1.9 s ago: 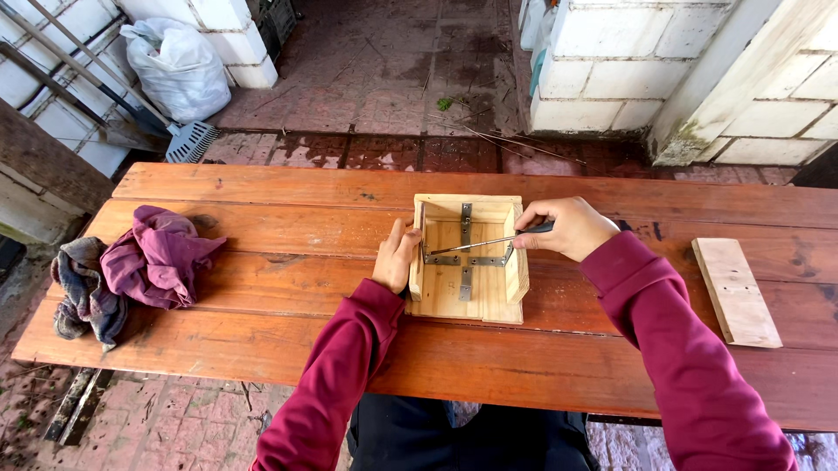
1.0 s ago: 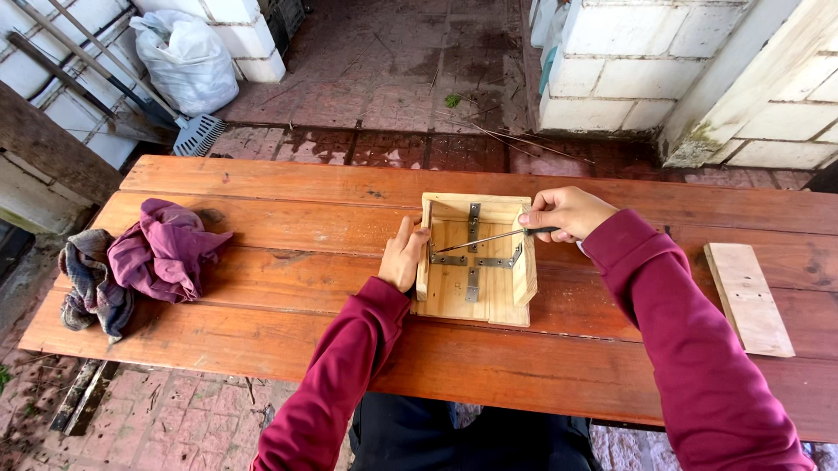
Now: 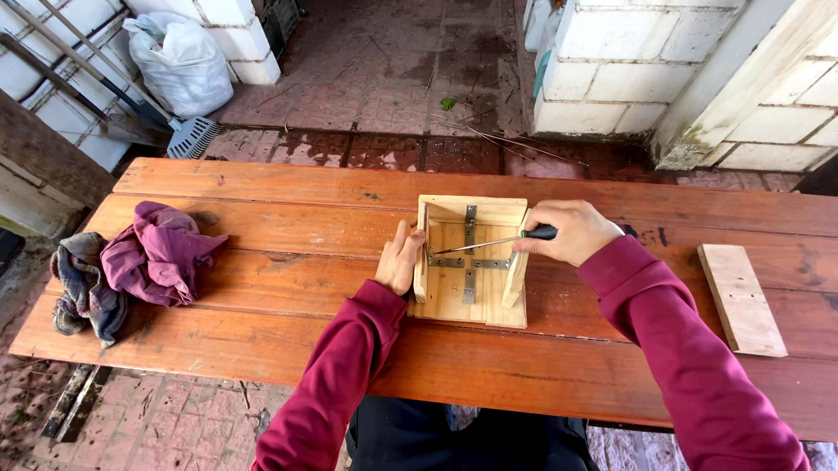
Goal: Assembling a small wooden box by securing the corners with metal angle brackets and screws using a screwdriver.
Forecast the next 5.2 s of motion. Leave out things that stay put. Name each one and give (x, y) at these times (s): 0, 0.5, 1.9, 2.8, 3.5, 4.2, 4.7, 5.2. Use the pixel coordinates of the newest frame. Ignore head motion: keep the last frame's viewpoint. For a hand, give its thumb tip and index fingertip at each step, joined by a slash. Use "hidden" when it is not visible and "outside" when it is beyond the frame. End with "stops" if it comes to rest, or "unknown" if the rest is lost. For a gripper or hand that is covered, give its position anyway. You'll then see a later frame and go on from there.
right hand: (515, 244)/(529, 234) (515, 234)/(532, 233) (529, 242)/(527, 231) (527, 234)/(523, 229) (524, 216)/(520, 225) (520, 227)/(518, 226) stops

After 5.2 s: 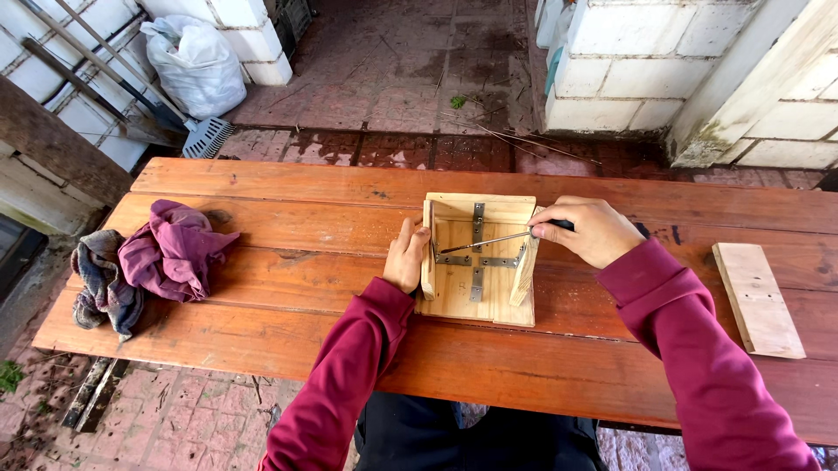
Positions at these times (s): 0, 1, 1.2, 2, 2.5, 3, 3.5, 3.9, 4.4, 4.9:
left hand: (423, 230)/(428, 217) (422, 232)/(431, 220) (423, 231)/(430, 221) (425, 231)/(433, 220) (425, 230)/(431, 217) (422, 231)/(429, 220) (425, 230)/(431, 217) (424, 235)/(430, 233) stops
right hand: (533, 224)/(530, 226) (528, 243)/(528, 230) (527, 237)/(529, 228) (525, 222)/(520, 227) (536, 213)/(531, 220) (540, 245)/(530, 233) (536, 241)/(527, 232) (531, 245)/(525, 234) (531, 229)/(526, 225) (529, 226)/(525, 221)

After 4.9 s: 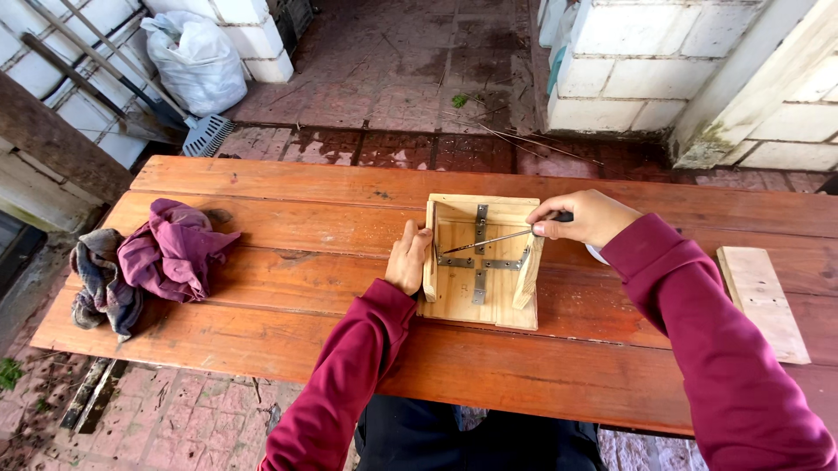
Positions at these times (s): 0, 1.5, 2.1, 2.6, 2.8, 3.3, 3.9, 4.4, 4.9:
right hand: (534, 228)/(530, 223) (538, 238)/(535, 233) (539, 228)/(535, 232) (537, 225)/(531, 229) (542, 227)/(534, 217) (542, 237)/(536, 231) (537, 246)/(539, 229) (536, 240)/(536, 233) (532, 227)/(544, 226)

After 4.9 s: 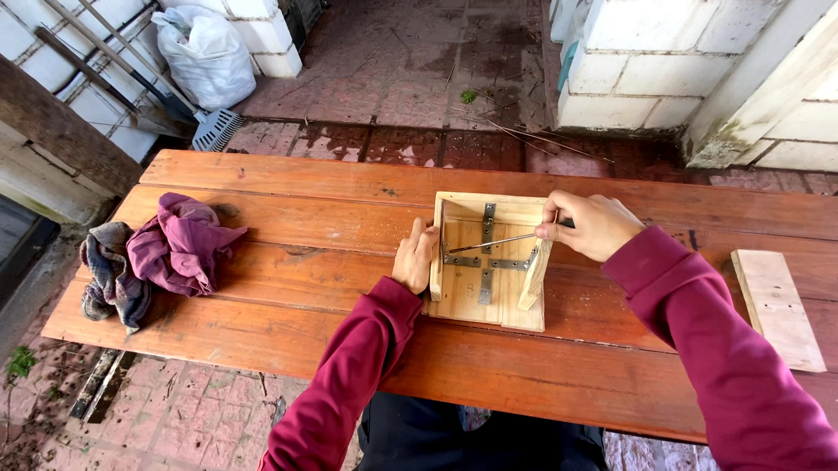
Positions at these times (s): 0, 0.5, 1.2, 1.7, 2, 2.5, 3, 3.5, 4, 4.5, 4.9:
screwdriver with black and green handle: (517, 238) (525, 235) (522, 241) (522, 241) (522, 242) (517, 237) (520, 242) (523, 242) (529, 242) (567, 219) (558, 220)
right hand: (540, 227)/(552, 226) (544, 230)/(543, 219) (543, 235)/(542, 231) (543, 234)/(542, 233) (544, 244)/(547, 234) (542, 225)/(550, 235) (539, 240)/(541, 233) (542, 239)/(545, 233) (550, 243)/(551, 233) (560, 252)/(563, 266) (545, 250)/(552, 268)

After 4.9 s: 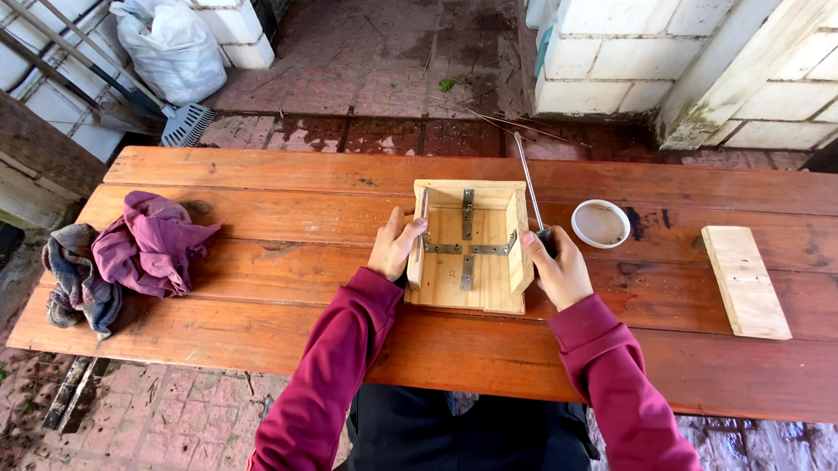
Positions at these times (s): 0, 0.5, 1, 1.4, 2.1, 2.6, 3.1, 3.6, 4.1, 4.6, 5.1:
screwdriver with black and green handle: (536, 204) (539, 206) (550, 208) (545, 208) (552, 209) (546, 229) (542, 247) (557, 251) (537, 230) (506, 207) (507, 202)
small wooden box with metal brackets: (467, 247) (467, 246) (466, 247) (466, 247) (466, 248) (466, 248) (465, 249) (471, 252) (486, 252) stops
left hand: (424, 220)/(423, 209) (418, 215)/(421, 203) (397, 212)/(406, 210) (410, 208)/(409, 199) (389, 216)/(397, 203) (470, 309)/(458, 284) (476, 287)/(457, 293) (463, 293)/(448, 294) (441, 248)/(438, 242) (442, 251)/(444, 232) (443, 250)/(442, 236)
right hand: (524, 235)/(532, 252) (538, 232)/(534, 253) (548, 230)/(542, 254) (541, 235)/(541, 249) (536, 239)/(547, 253) (576, 266)/(584, 262) (576, 234)/(590, 213) (598, 236)/(608, 211) (569, 211)/(580, 183) (501, 181)/(528, 155) (506, 174)/(531, 148)

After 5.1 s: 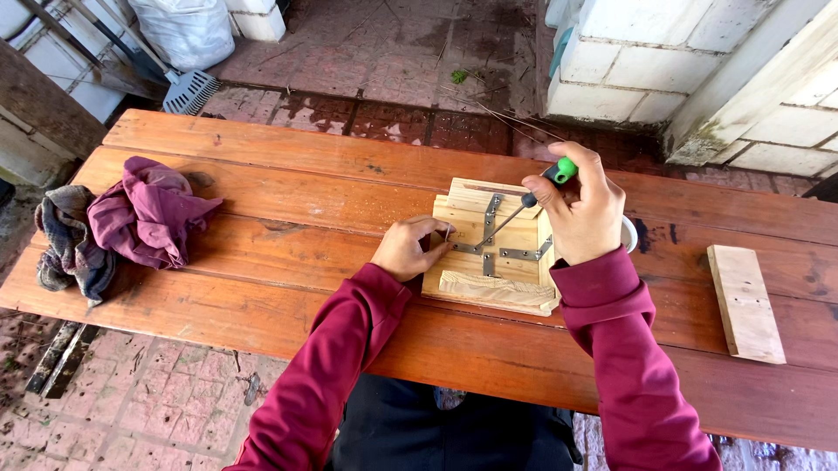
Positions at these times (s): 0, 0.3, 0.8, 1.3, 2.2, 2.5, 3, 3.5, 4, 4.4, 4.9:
screwdriver with black and green handle: (526, 203) (517, 201) (511, 210) (513, 207) (515, 209) (510, 204) (514, 207) (511, 207) (511, 213) (517, 211) (520, 204)
right hand: (529, 174)/(557, 149) (517, 169)/(533, 151) (546, 149)/(523, 173) (559, 139)/(524, 163) (558, 142)/(535, 153) (553, 152)/(534, 156) (557, 155)/(532, 160) (555, 158)/(541, 159) (558, 171)/(533, 170) (564, 168)/(543, 164) (569, 169)/(539, 152)

